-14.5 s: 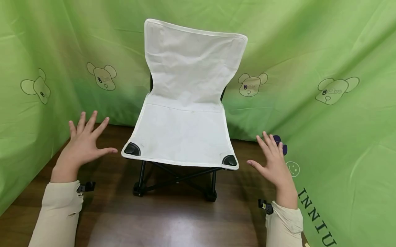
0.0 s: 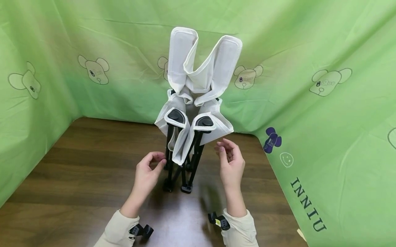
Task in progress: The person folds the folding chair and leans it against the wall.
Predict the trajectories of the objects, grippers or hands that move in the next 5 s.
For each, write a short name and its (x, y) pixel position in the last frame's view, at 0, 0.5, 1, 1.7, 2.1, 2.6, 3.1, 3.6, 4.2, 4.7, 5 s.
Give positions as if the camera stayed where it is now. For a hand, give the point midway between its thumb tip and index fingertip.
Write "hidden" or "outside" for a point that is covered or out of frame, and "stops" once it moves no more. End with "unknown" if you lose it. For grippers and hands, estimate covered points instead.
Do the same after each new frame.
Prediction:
white folding chair with black legs: (192, 110) (192, 110) (192, 110) (194, 111) (193, 110) (197, 107) (197, 106) (197, 105) stops
left hand: (176, 158) (180, 163) (182, 163) (184, 163) (186, 163) (189, 161) (189, 160) (190, 159) stops
right hand: (231, 143) (216, 154) (209, 163) (205, 164) (205, 164) (206, 161) (207, 159) (208, 159) stops

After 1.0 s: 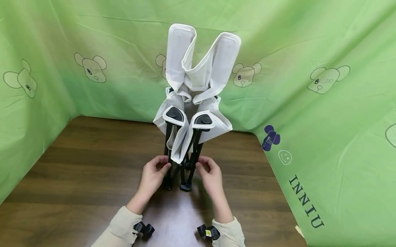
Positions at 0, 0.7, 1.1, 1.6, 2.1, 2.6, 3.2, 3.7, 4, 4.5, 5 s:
white folding chair with black legs: (191, 109) (192, 109) (192, 109) (195, 105) (196, 104) (196, 103) (196, 103) stops
left hand: (181, 161) (183, 161) (185, 162) (188, 159) (188, 159) (189, 157) stops

